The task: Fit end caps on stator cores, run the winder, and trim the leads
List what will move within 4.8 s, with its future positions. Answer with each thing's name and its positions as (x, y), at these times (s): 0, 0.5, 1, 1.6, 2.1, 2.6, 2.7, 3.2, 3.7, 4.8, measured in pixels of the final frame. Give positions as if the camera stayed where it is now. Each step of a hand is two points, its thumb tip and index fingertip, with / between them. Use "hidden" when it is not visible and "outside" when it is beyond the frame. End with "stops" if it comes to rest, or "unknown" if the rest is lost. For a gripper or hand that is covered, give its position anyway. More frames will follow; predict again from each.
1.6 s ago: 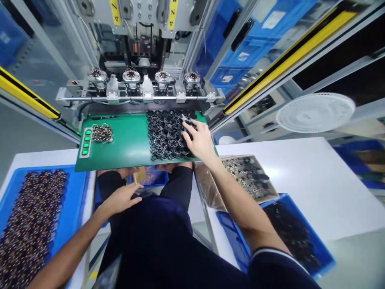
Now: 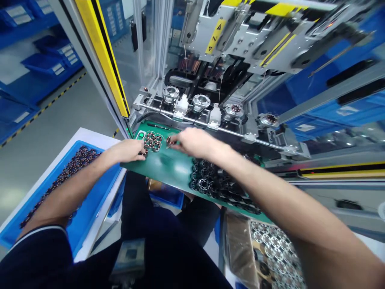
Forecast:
copper-wound stator: (171, 141) (154, 155) hidden hidden hidden hidden hidden hidden hidden hidden
copper-wound stator: (234, 109) (234, 109) (235, 108) (235, 107) (238, 108) (191, 136) (154, 152) (140, 160) (142, 156) (142, 156)
copper-wound stator: (269, 120) (269, 120) (274, 119) (304, 101) (325, 264) (232, 229) (220, 225) (152, 162) stops
unwound stator core with black end caps: hidden hidden hidden hidden hidden hidden hidden hidden (245, 201) (295, 230)
left hand: (145, 157)/(141, 157) (152, 150)/(153, 141) (235, 112)/(234, 103) (238, 113)/(226, 111) (243, 109)/(231, 108) (195, 147)/(183, 146) (159, 161)/(151, 164) (140, 165)/(142, 159) (211, 190)/(217, 184) (176, 183)/(174, 171)
right hand: (173, 144)/(172, 143) (193, 139)/(192, 128) (269, 126)/(270, 122) (282, 106)/(305, 118) (320, 274)/(316, 276) unknown

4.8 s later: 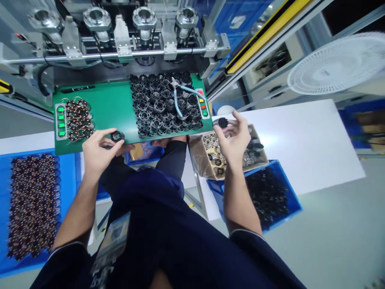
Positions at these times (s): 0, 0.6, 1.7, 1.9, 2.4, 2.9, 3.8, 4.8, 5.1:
unwound stator core with black end caps: (117, 136) (116, 130) (130, 5) outside (142, 5) (146, 8) (143, 16) stops
unwound stator core with black end caps: (222, 123) (217, 122) outside outside (189, 7) (188, 6) (187, 14) stops
left hand: (121, 140)/(115, 131) (122, 135)/(115, 125) (132, 18)/outside outside (145, 13)/(139, 2) (149, 22)/(144, 5) (157, 113)/(157, 111) (122, 136)/(118, 129) (125, 138)/(120, 131)
right hand: (210, 127)/(223, 116) (209, 123)/(218, 118) (204, 22)/outside (187, 11)/outside (185, 9)/(193, 2) (183, 8)/(203, 14) (163, 106)/(169, 105) (209, 125)/(217, 120) (204, 126)/(212, 122)

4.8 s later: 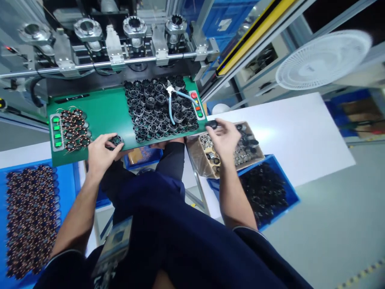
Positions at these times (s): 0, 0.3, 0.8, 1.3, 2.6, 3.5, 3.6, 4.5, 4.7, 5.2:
unwound stator core with black end caps: (115, 141) (118, 141) (114, 135) (118, 142) (10, 25) (26, 31) (27, 37) stops
unwound stator core with black end caps: (212, 125) (207, 126) (213, 124) (211, 120) (80, 22) (84, 37) (84, 33) stops
left hand: (120, 143)/(116, 136) (123, 145)/(118, 138) (120, 140)/(109, 128) (123, 144)/(119, 137) (39, 42)/(31, 36) (52, 51)/(44, 28) (55, 56)/(41, 28) (30, 59)/(4, 34) (43, 149)/(48, 142) (92, 148)/(91, 147)
right hand: (205, 127)/(212, 121) (201, 128)/(208, 123) (205, 129)/(217, 118) (205, 124)/(214, 117) (93, 48)/(91, 28) (96, 60)/(89, 34) (95, 60)/(88, 36) (104, 37)/(94, 4) (118, 29)/(118, 7) (189, 41)/outside

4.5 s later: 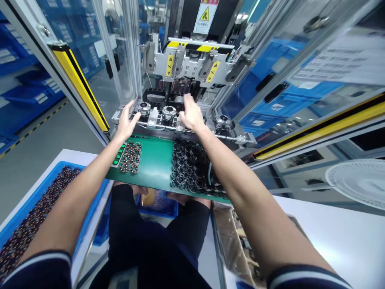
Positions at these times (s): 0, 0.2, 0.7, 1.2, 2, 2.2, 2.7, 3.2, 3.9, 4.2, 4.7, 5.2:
copper-wound stator: (134, 169) (134, 169) (130, 169) (147, 200) (168, 221) (167, 216) (161, 215) (163, 227) (165, 227) (164, 229) (165, 222) (165, 225)
left hand: (141, 115)/(136, 102) (118, 161)/(120, 157) (135, 172)/(134, 171) (151, 205)/(137, 187) (161, 227)/(160, 221) (160, 222)/(162, 227) (160, 217)/(159, 214) (164, 225)/(163, 223) (171, 240)/(170, 219) (170, 238)/(170, 224) (176, 232)/(169, 216) (174, 231)/(172, 220)
right hand: (178, 113)/(180, 99) (189, 112)/(193, 104) (237, 132)/(249, 111) (225, 182)/(233, 179) (166, 224)/(170, 210) (166, 221)/(170, 207) (160, 223)/(164, 207) (161, 240)/(168, 211) (164, 235)/(170, 209) (180, 221)/(182, 223) (171, 229)/(172, 227) (167, 224)/(165, 221)

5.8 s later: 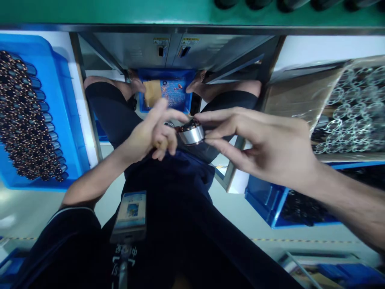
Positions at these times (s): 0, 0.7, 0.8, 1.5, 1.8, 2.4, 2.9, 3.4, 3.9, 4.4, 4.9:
copper-wound stator: outside outside outside outside outside outside outside (190, 110) (227, 96) (219, 117) (200, 121)
copper-wound stator: (191, 132) (197, 148) (201, 145) (184, 143) (195, 145) outside outside outside outside outside hidden
left hand: (183, 125)/(189, 130) (204, 151)/(214, 149) (201, 154)/(220, 147) (193, 153)/(200, 142) (194, 149)/(207, 146) outside outside (160, 125)/(171, 119) (172, 122)/(167, 118) (177, 108)/(176, 113) (171, 112)/(165, 115)
right hand: (202, 147)/(200, 146) (216, 164)/(206, 153) (204, 163)/(216, 162) unknown

